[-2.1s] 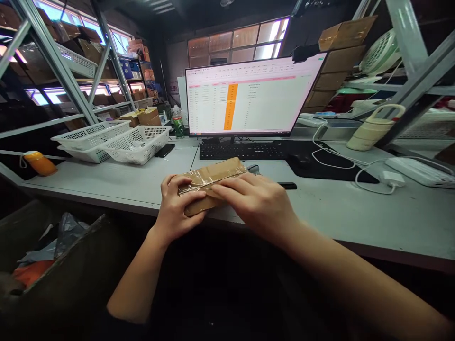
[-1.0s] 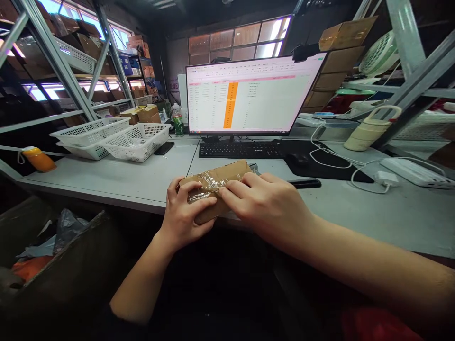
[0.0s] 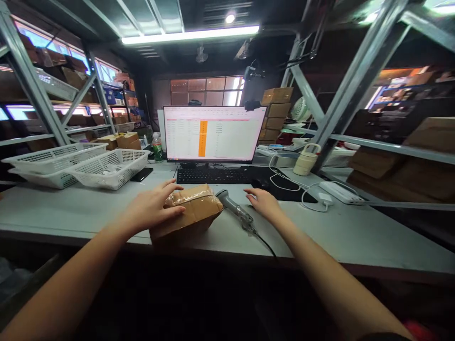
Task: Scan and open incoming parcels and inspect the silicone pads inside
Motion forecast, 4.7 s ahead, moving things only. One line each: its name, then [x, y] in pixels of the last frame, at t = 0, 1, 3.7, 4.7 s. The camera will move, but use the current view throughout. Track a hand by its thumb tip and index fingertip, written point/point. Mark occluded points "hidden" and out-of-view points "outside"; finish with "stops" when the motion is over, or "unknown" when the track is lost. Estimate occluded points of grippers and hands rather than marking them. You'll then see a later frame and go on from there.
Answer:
brown cardboard box: [188, 214] [179, 216] hidden [118, 189]
black utility knife: [285, 199] [264, 213] stops
light blue product box: hidden [182, 214] [205, 160] [184, 213]
gray barcode scanner: [235, 208] [235, 208] [235, 208] [232, 199]
left hand: [184, 208]/[183, 194] [179, 181]/[181, 178] unknown
right hand: [248, 196]/[243, 194] [199, 236]/[191, 236] [223, 155]/[213, 159] [220, 200]/[219, 196]

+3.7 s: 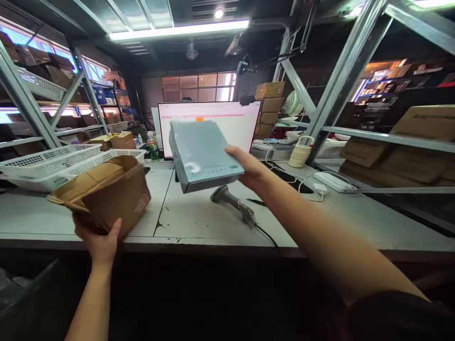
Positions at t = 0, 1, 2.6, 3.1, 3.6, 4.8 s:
brown cardboard box: hidden [115, 189] [120, 200] hidden hidden hidden
light blue product box: [204, 154] [185, 210] [185, 210] [185, 210] [185, 210] [171, 203]
gray barcode scanner: [233, 203] [231, 193] hidden hidden [236, 202] [236, 202]
right hand: [223, 149]/[212, 153] [220, 194]/[219, 190] unknown

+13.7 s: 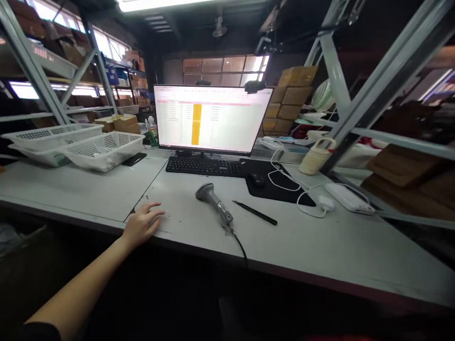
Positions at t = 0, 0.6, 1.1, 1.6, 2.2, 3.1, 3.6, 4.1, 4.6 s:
gray barcode scanner: [215, 205] [215, 205] [215, 205] [211, 205] [146, 205] [183, 204] [196, 204] stops
green parcel box: hidden outside [141, 206] [130, 195] [119, 191] [122, 188] [121, 194] stops
left hand: [159, 217]/[164, 213] [149, 213]/[156, 209] [112, 205]/[122, 194] [104, 200]/[107, 190] [103, 206]/[84, 197] [102, 201]/[86, 196] [101, 192]/[109, 185] unknown

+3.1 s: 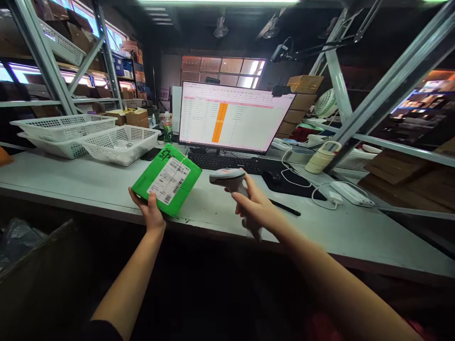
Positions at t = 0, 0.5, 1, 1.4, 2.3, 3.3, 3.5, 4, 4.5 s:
black utility knife: [284, 207] [284, 207] [284, 207] [284, 207] [260, 209] [221, 222] [223, 216] [235, 228] [231, 223]
green parcel box: [167, 180] [158, 187] [156, 188] [155, 189] [185, 199] [184, 204] [189, 203] [188, 200] [186, 205]
left hand: [153, 192]/[131, 187] [142, 184]/[145, 178] unknown
right hand: [231, 193]/[233, 174] [243, 177]/[240, 177] [246, 170]/[247, 168] [252, 172]/[249, 165] [254, 200]/[250, 194] [219, 227]/[211, 218] [223, 221]/[214, 212] [223, 227]/[211, 221] [219, 222]/[206, 217]

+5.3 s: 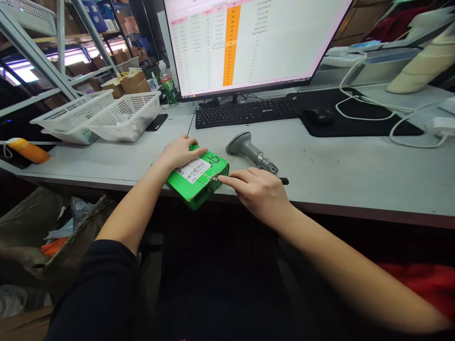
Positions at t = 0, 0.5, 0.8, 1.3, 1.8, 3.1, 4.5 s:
black utility knife: [252, 180] [248, 189] [222, 211] [229, 173] [248, 162] [243, 191] [243, 190]
green parcel box: [195, 174] [190, 171] [177, 168] [188, 178] [191, 176] [194, 166] [193, 163]
left hand: [206, 148]/[198, 148] [195, 144]/[186, 147] [165, 145]/[162, 153] [189, 220]/[171, 190] [181, 198]/[160, 177] [193, 188]/[193, 174] [194, 183]/[196, 182]
right hand: [238, 178]/[222, 174] [248, 191]/[238, 187] [218, 195]/[211, 198] [228, 156]/[228, 157] [249, 148]/[241, 149] [223, 190]/[213, 184] [215, 189]/[208, 186]

